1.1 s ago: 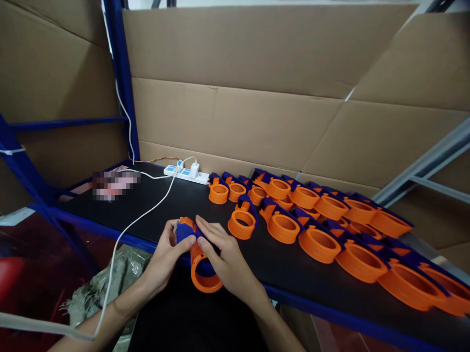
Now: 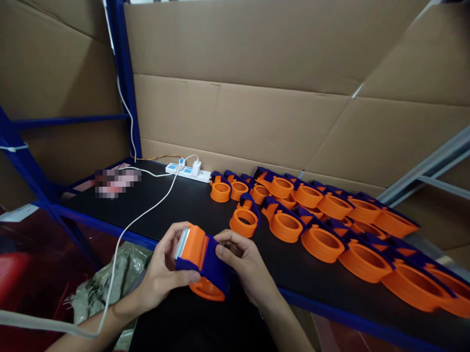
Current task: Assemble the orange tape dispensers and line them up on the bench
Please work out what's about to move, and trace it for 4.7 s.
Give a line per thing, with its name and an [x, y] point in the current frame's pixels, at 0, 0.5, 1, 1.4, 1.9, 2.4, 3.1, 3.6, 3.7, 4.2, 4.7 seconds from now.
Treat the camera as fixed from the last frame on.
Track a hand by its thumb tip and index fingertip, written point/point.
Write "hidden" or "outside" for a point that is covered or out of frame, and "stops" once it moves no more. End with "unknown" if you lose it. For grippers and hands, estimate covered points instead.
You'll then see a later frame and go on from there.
orange and blue tape dispenser: [202, 262] [200, 263] [220, 221] [256, 179] [254, 179] [262, 181] stops
orange and blue tape dispenser: [245, 218] [245, 218] [245, 218] [245, 218] [245, 218] [245, 219] [240, 175] [239, 175] [239, 175] [243, 175] [243, 175]
orange and blue tape dispenser: [283, 223] [283, 223] [283, 223] [283, 223] [283, 223] [283, 223] [283, 223] [283, 223] [283, 223] [284, 227] [235, 194]
left hand: [197, 270]/[190, 225] [194, 276]/[193, 230] [189, 229]/[188, 213] [205, 240]/[212, 232] [207, 239]/[214, 240] stops
right hand: [213, 246]/[212, 243] [215, 248]/[213, 250] [233, 210]/[227, 201] [260, 171]/[264, 168] [260, 175]/[265, 172] [244, 208]/[249, 204] [247, 183]/[244, 181] [245, 182]/[246, 177] [245, 181]/[248, 177] [292, 237]/[287, 232] [242, 203]/[241, 200]

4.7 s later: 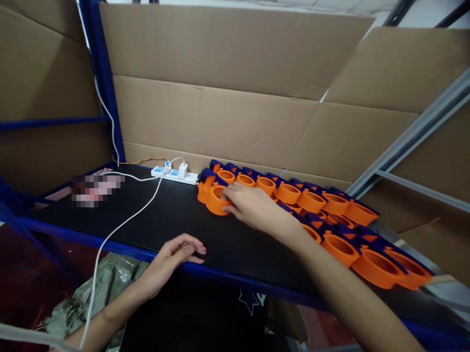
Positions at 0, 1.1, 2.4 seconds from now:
orange and blue tape dispenser: [215, 196] [202, 178] [180, 187]
right hand: [227, 203]/[226, 201] [203, 181]/[205, 179] [217, 230]/[212, 224]

